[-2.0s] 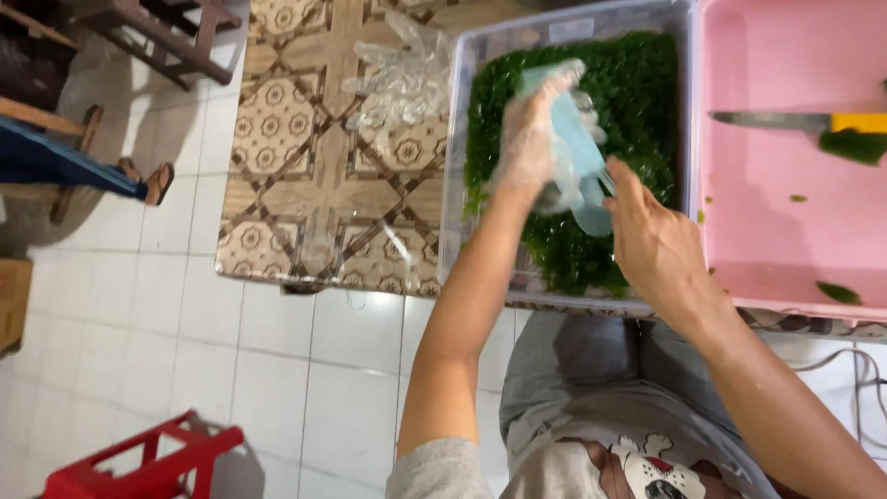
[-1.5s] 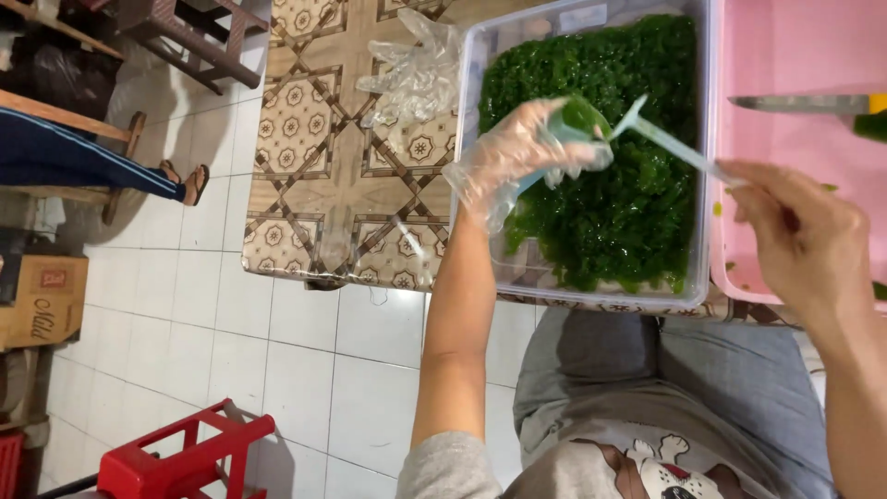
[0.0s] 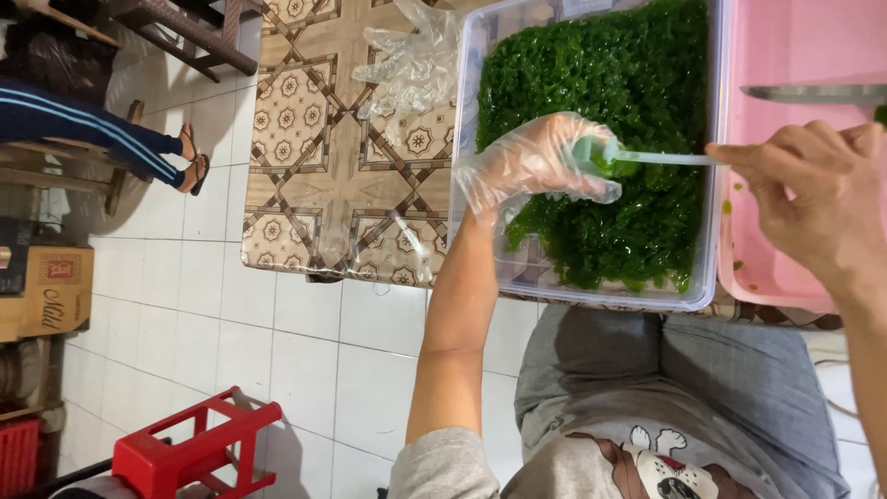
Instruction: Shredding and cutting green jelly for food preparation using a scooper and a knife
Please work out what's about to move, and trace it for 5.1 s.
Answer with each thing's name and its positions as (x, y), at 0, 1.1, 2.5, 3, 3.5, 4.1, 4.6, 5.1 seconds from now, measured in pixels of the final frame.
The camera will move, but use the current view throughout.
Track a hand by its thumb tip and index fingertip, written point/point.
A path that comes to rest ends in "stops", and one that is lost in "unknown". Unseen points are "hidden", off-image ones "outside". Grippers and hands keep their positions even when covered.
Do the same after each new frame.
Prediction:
light blue plastic jelly shredder tube: (589, 155) (588, 163) (575, 131) (580, 137) (597, 127) (589, 124) (581, 135) (573, 122)
translucent plastic plunger rod: (665, 158) (684, 159) (684, 289) (684, 289) (684, 289) (684, 289) (684, 289) (680, 243)
small green jelly block: (882, 115) hidden (740, 159) (757, 165) (665, 154) (625, 161) (592, 145) (565, 118)
left hand: (605, 201)/(616, 170) (608, 203)/(612, 177) (526, 35)/(557, 46) (532, 47)/(566, 47) (517, 64)/(553, 64) (525, 65)/(549, 58) (513, 70)/(549, 69) (499, 70)/(514, 59)
right hand: (746, 150)/(719, 154) (772, 150)/(761, 164) (765, 162)/(743, 133) (735, 184)/(736, 150) (675, 171)/(652, 137) (649, 164)/(635, 141) (703, 217)/(704, 188) (754, 274)/(778, 269)

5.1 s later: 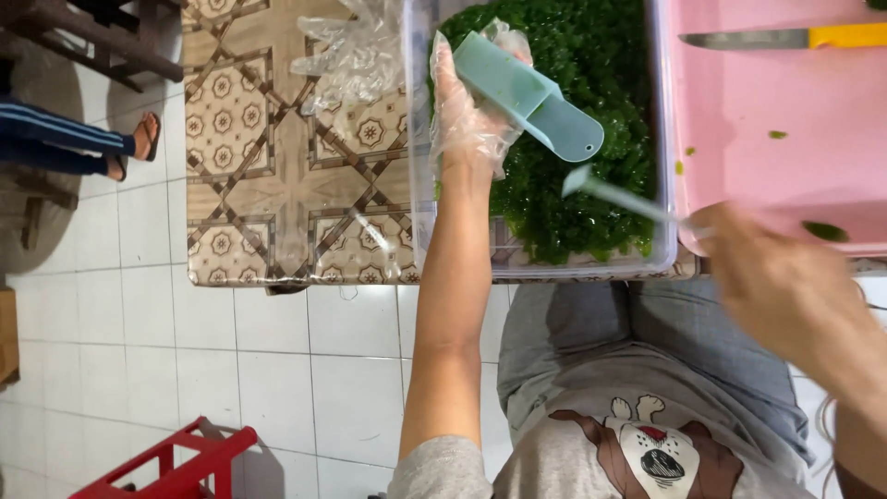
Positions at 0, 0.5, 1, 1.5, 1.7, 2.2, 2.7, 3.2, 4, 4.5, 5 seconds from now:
light blue plastic jelly shredder tube: (524, 96) (532, 99) (562, 109) (559, 112) (554, 108) (563, 93) (561, 99) (580, 93) (582, 91) (569, 101) (560, 102)
translucent plastic plunger rod: (642, 207) (612, 161) (608, 178) hidden hidden hidden (629, 149) (656, 127) (631, 138) (610, 147) (607, 149)
left hand: (443, 46)/(457, 35) (451, 32)/(478, 20) (486, 38)/(528, 39) (491, 43)/(530, 37) (476, 38)/(512, 36) (469, 34)/(510, 33) (459, 42)/(493, 37) (498, 41)/(515, 21) (515, 55)/(512, 24) (492, 39)/(523, 30) (501, 45)/(525, 41)
right hand: (713, 229)/(734, 221) (675, 190)/(665, 182) (587, 156)/(592, 146) (603, 125)/(613, 146) (602, 118)/(613, 133) (621, 86)/(629, 101) (635, 149)/(636, 137) (641, 118)/(646, 107) (635, 134)/(630, 135) (606, 135)/(602, 105) (570, 138)/(585, 125)

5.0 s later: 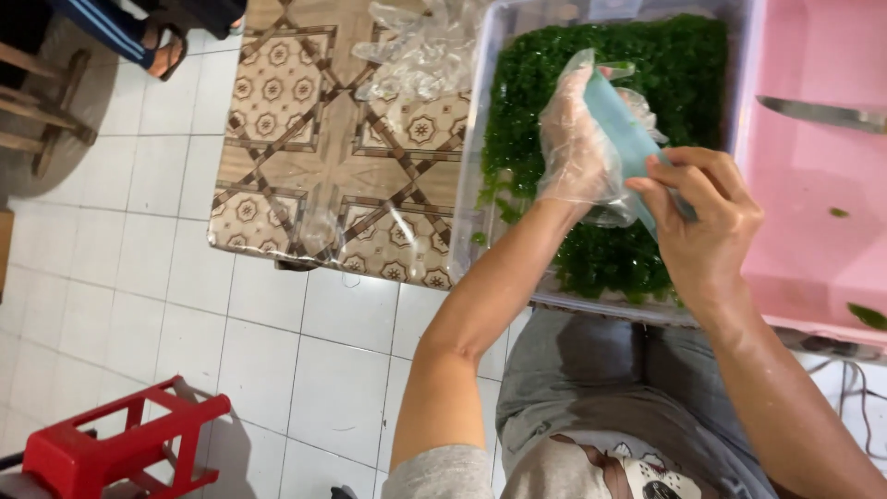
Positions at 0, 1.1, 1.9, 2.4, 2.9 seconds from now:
light blue plastic jelly shredder tube: (628, 141) (560, 128) (578, 162) (589, 189) (590, 185)
translucent plastic plunger rod: (675, 197) (641, 213) (682, 159) (693, 170) (688, 176)
left hand: (584, 75)/(607, 76) (582, 79)/(568, 60) (606, 182)/(621, 137) (639, 210)/(620, 183) (634, 220)/(645, 185)
right hand: (634, 179)/(653, 169) (710, 244)/(701, 227) (742, 189)/(737, 176) (758, 187)/(748, 182) (766, 206)/(755, 195)

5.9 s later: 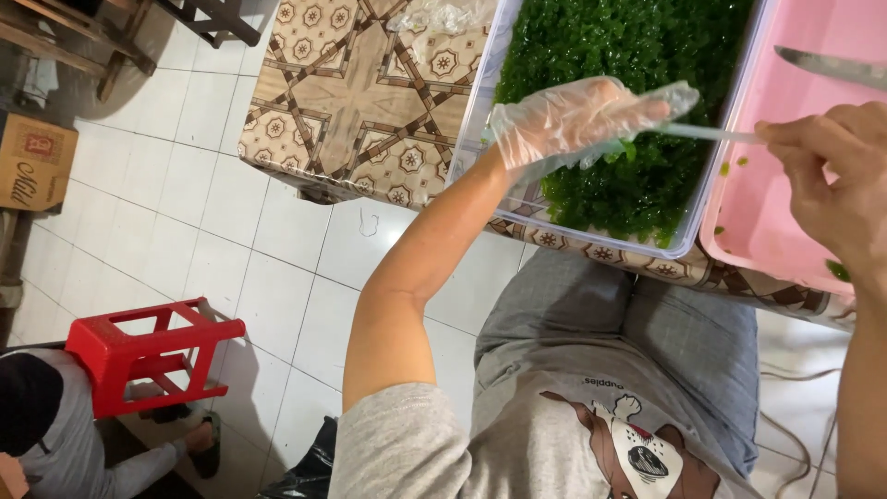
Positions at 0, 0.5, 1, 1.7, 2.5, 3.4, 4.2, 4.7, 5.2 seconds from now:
translucent plastic plunger rod: (707, 133) (696, 155) (702, 153) (674, 194) (673, 194) (674, 192) (706, 195) stops
left hand: (610, 93)/(687, 98) (657, 161)/(604, 157) (657, 108)/(607, 133) outside/(617, 42) (603, 25)/(619, 58) (599, 31)/(605, 61) (637, 73)/(661, 22) (611, 73)/(603, 39) (613, 117)/(590, 100)
right hand: (780, 133)/(769, 139) (764, 132)/(750, 150) (781, 153)/(769, 162) (742, 226)/(719, 201) (737, 229)/(717, 205) (735, 221)/(717, 201) (709, 52)/outside (714, 151)/(730, 112) outside

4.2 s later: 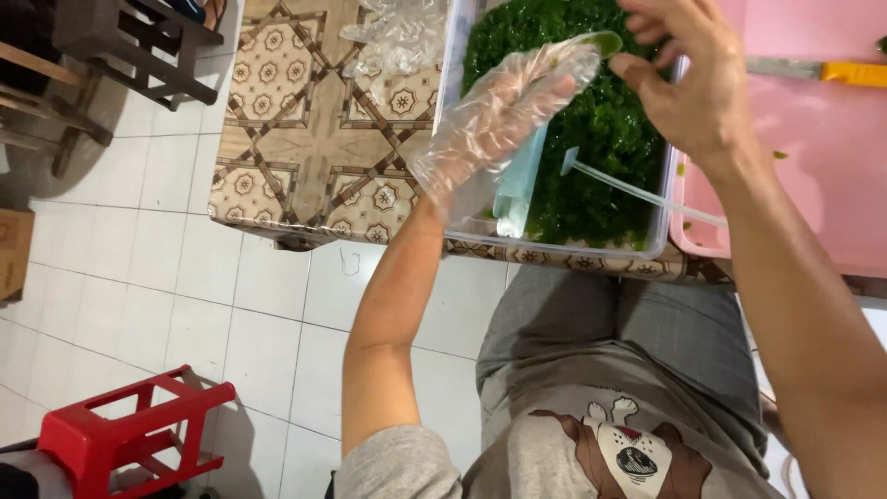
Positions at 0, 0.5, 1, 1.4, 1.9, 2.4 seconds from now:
light blue plastic jelly shredder tube: (521, 169) (525, 156) (528, 157) (522, 104) (550, 79) (546, 90)
left hand: (552, 95)/(565, 50) (541, 94)/(530, 65) (554, 132)/(531, 119) (550, 59)/(534, 47) (571, 25)/(581, 1) (543, 28)/outside
right hand: (620, 66)/(621, 14) (647, 150)/(654, 113) (814, 141)/(818, 118) (819, 142)/(817, 114) outside outside

